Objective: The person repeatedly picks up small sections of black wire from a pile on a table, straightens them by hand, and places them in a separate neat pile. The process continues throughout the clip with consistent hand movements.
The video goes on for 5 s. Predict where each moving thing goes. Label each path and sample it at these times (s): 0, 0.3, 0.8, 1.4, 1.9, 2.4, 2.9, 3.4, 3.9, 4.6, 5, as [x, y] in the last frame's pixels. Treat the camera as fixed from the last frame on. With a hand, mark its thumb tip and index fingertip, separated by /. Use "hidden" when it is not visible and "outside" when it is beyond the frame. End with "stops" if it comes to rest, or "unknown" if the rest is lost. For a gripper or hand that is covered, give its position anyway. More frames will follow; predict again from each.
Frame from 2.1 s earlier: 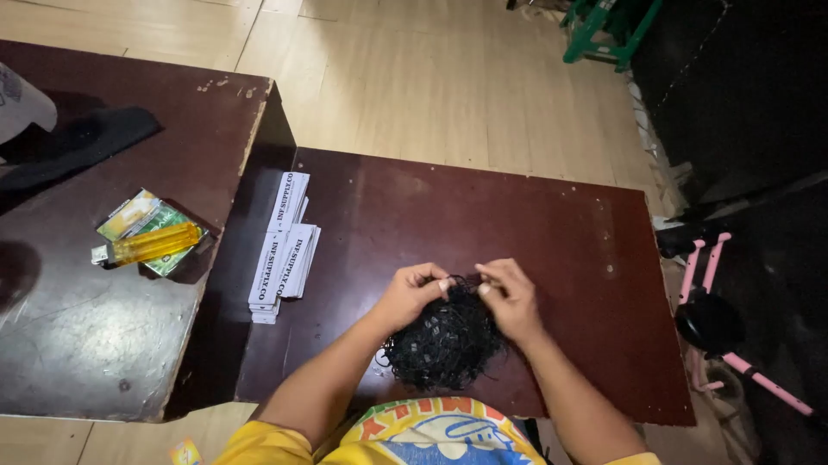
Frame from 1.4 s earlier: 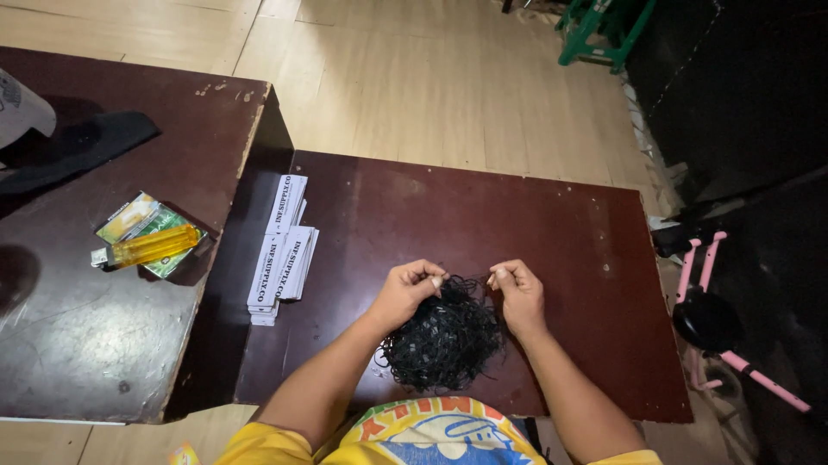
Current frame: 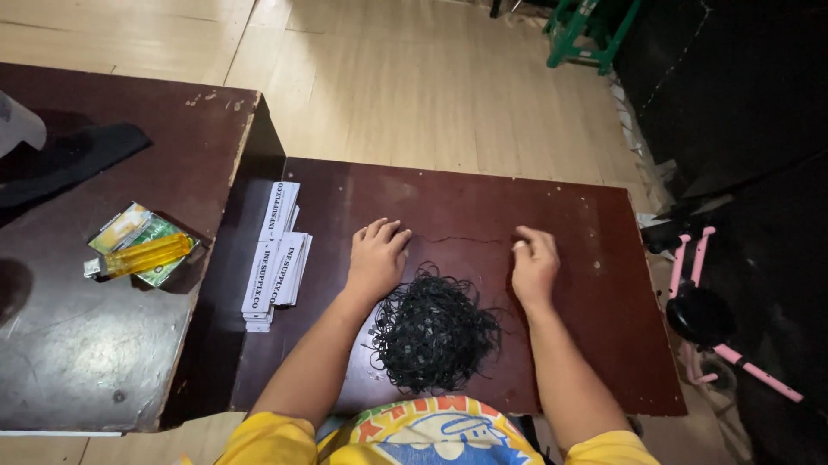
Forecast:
thin black wire strand: [459, 239] [456, 239] [449, 237] [448, 218] [451, 204] [456, 215] [450, 203] [451, 216] [453, 208] [447, 206] [446, 204]
left hand: [405, 250]/[410, 235] [416, 259]/[409, 237] [418, 260]/[401, 231] [426, 234]/[397, 211] [426, 229]/[392, 197] [437, 230]/[418, 193] [420, 226]/[398, 198] [419, 228]/[406, 193] [424, 227]/[403, 200] [419, 228]/[396, 201] [409, 222]/[386, 189]
right hand: [520, 246]/[519, 231] [504, 253]/[501, 244] [489, 259]/[494, 239] [479, 244]/[493, 222] [476, 232]/[492, 209] [476, 232]/[492, 208] [475, 232]/[492, 209] [477, 233]/[493, 210] [475, 232]/[493, 209] [476, 234]/[492, 209] [482, 253]/[476, 244]

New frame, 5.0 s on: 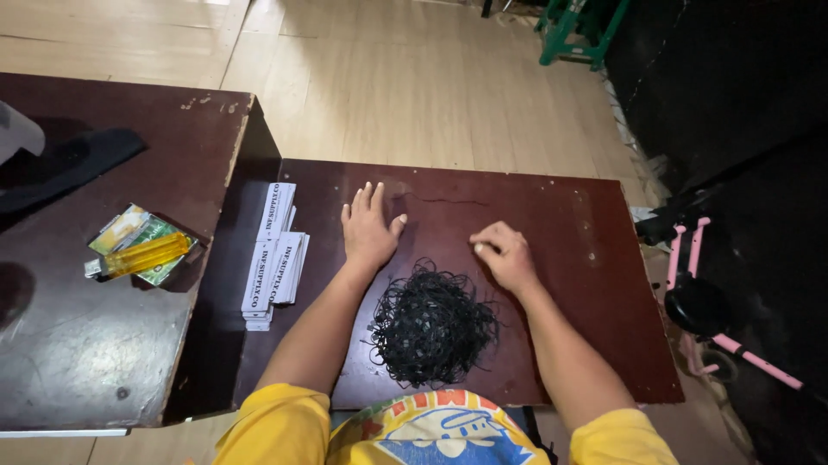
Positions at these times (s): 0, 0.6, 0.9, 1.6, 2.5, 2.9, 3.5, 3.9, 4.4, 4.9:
thin black wire strand: hidden hidden [471, 259] [486, 254] [439, 225] [440, 226] [440, 223] [442, 217] [443, 203] [440, 202]
left hand: [404, 218]/[380, 186] [413, 228]/[388, 196] [467, 270]/[466, 240] [443, 273]/[444, 271] [365, 231]/[370, 212] [404, 245]/[395, 226] [399, 239]/[391, 217] [414, 241]/[393, 217] [419, 224]/[393, 198] [415, 257]/[419, 249]
right hand: [477, 247]/[472, 238] [468, 270]/[476, 270] [478, 252]/[475, 247] [530, 229]/[527, 225] [504, 238]/[498, 229] [490, 248]/[485, 241] [476, 245]/[483, 226] [475, 242]/[484, 220] [472, 229]/[484, 208] [451, 262]/[442, 253]

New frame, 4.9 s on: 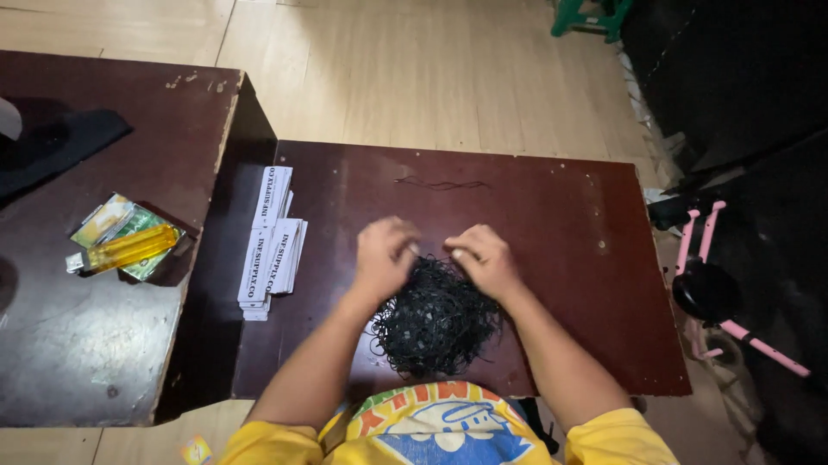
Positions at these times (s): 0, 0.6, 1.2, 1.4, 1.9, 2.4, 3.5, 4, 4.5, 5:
thin black wire strand: hidden [450, 256] [456, 248] [454, 250] [461, 254] [464, 245] [440, 222] [439, 219] [447, 193] [447, 187]
left hand: [417, 247]/[421, 238] [443, 250]/[447, 229] [438, 263]/[439, 261] [430, 270]/[429, 269] [459, 259]/[459, 223] [434, 264]/[426, 263] [400, 222]/[395, 209] [396, 231]/[391, 218] [411, 213]/[396, 195] [418, 212]/[398, 183]
right hand: [454, 252]/[445, 243] [457, 254]/[458, 252] [487, 233]/[482, 230] [489, 233]/[484, 228] [467, 247]/[472, 243] [499, 226]/[502, 223] [479, 225]/[483, 217] [476, 232]/[481, 222] [484, 218]/[491, 200] [485, 215]/[494, 193]

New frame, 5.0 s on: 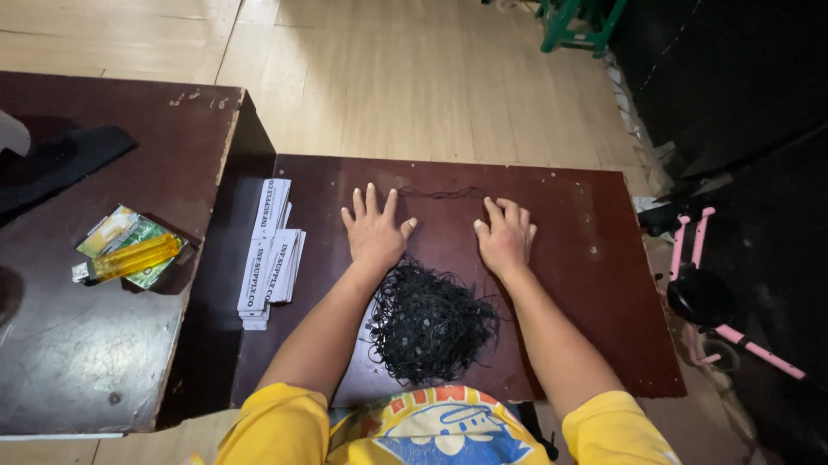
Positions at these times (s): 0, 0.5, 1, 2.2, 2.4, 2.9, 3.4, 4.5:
thin black wire strand: hidden hidden hidden hidden hidden [435, 277] [456, 264] [449, 263]
left hand: [414, 222]/[393, 194] [412, 264]/[407, 257] [420, 267]/[412, 263] [441, 278]/[428, 279] [438, 274]/[430, 273] [436, 278]/[427, 279] [436, 282]/[427, 282] [444, 283]/[450, 234]
right hand: [479, 224]/[487, 203] [451, 274]/[444, 265] [449, 272]/[439, 264] [451, 266]/[450, 269] [454, 262]/[449, 256] [432, 289]/[435, 277] [486, 244]/[483, 247] [453, 266]/[450, 267]

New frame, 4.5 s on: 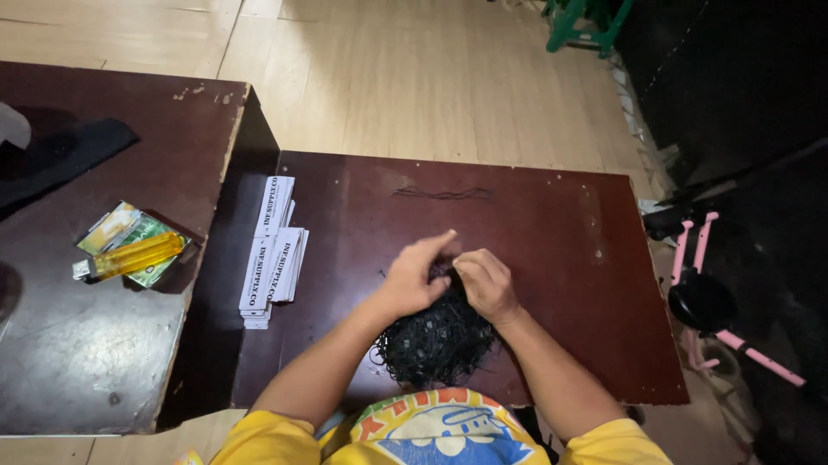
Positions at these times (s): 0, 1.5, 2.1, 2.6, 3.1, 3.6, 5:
thin black wire strand: [453, 262] [438, 222] [440, 212] [444, 212] [444, 213] [444, 199] hidden
left hand: [447, 281]/[454, 233] [410, 244]/[395, 223] [394, 237]/[379, 208] [413, 244]/[408, 222] [421, 246]/[399, 215] [417, 225]/[391, 199] [436, 276]/[427, 267]
right hand: [457, 264]/[454, 265] [465, 239]/[481, 216] [470, 241]/[485, 219] [471, 241]/[485, 220] [471, 241]/[485, 219] [470, 232]/[484, 213] [451, 288]/[446, 281]

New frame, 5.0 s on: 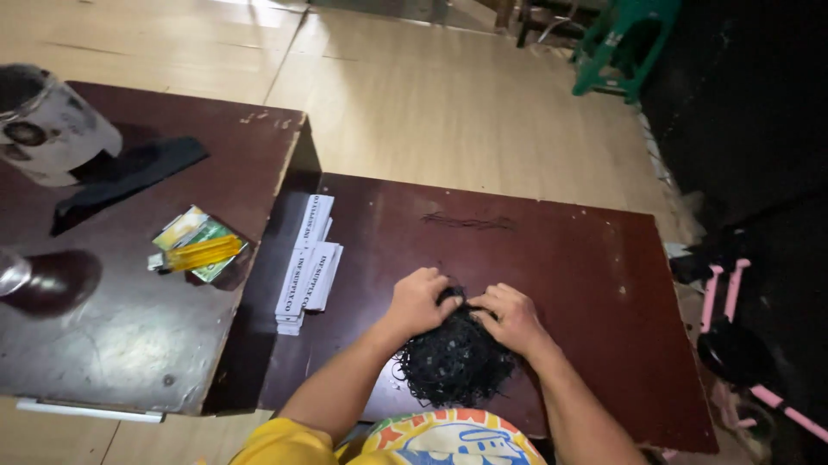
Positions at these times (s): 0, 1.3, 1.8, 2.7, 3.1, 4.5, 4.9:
thin black wire strand: hidden [500, 295] [488, 271] [466, 263] [469, 260] [466, 252] [467, 252]
left hand: [460, 299]/[452, 290] [480, 313]/[483, 311] [442, 270]/[444, 271] [424, 255]/[415, 253] [404, 246]/[409, 237] [420, 248]/[414, 248] [403, 254]/[406, 242]
right hand: [474, 311]/[470, 304] [526, 279]/[520, 277] [539, 276]/[540, 268] [509, 267]/[507, 262] [533, 265]/[532, 254] [515, 262]/[519, 262] [526, 263]/[525, 258]

